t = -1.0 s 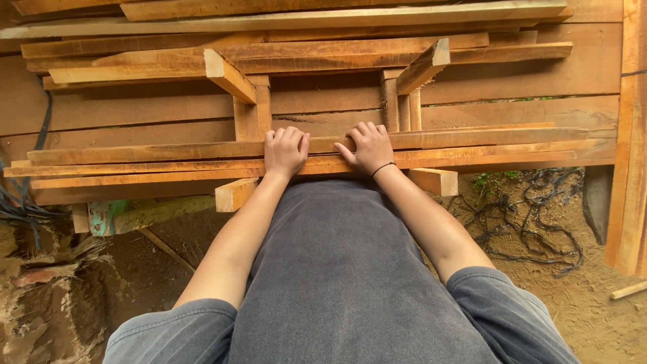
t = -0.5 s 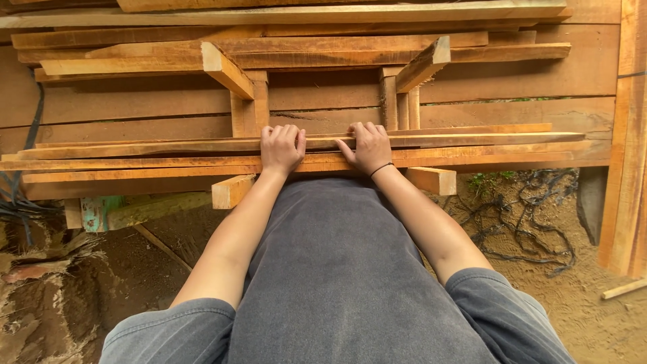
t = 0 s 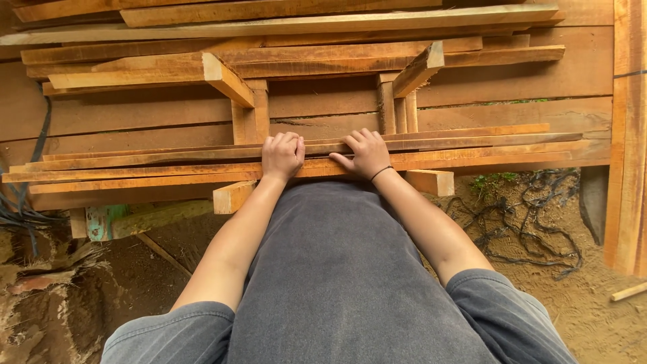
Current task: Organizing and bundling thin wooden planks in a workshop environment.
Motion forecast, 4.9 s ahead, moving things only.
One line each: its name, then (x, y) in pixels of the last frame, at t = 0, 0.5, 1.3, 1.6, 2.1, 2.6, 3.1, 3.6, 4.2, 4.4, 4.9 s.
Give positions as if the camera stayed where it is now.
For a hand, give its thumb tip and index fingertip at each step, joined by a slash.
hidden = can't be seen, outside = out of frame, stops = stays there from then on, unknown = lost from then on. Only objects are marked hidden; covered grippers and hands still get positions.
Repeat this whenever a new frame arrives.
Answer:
long thin wooden plank: (311, 150) (308, 146) (311, 150) (313, 142) (327, 135) stops
long thin wooden plank: (309, 68) (309, 68) (309, 68) (309, 68) (309, 68) (309, 68) (309, 68) (329, 56) outside (368, 55) (348, 94)
left hand: (302, 139)/(298, 147) (307, 139)/(301, 137) (309, 149)/(302, 148) (305, 176)/(302, 143) (299, 169)/(297, 140) (327, 139)/(297, 138) (312, 105)/(305, 94) (283, 77)/(286, 71) (283, 32)/(284, 7) (285, 92)/(286, 73) (285, 112)/(291, 104)
right hand: (335, 151)/(345, 142) (332, 149)/(342, 136) (333, 161)/(344, 144) (340, 174)/(342, 138) (322, 141)/(340, 130) (326, 129)/(342, 129) (349, 104)/(357, 90) (370, 74)/(369, 66) (410, 30)/(409, 16) (389, 92)/(394, 72) (364, 110)/(363, 98)

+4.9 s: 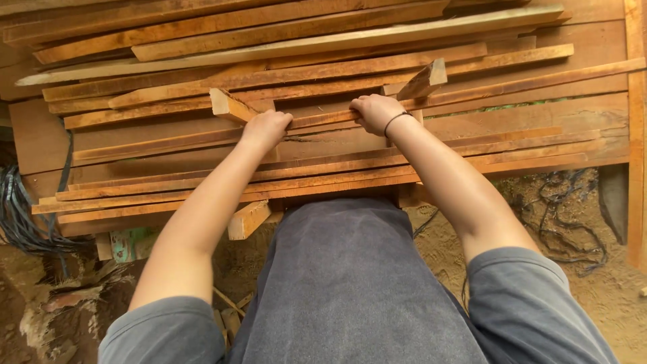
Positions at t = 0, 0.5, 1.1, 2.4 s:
long thin wooden plank: (334, 118) (318, 121) (312, 123) (305, 139)
left hand: (281, 131)/(286, 122) (294, 137)/(291, 126) (306, 131)/(291, 122) (300, 129)/(287, 135)
right hand: (357, 123)/(356, 111) (347, 128)/(351, 118) (333, 126)/(343, 112) (330, 132)/(347, 126)

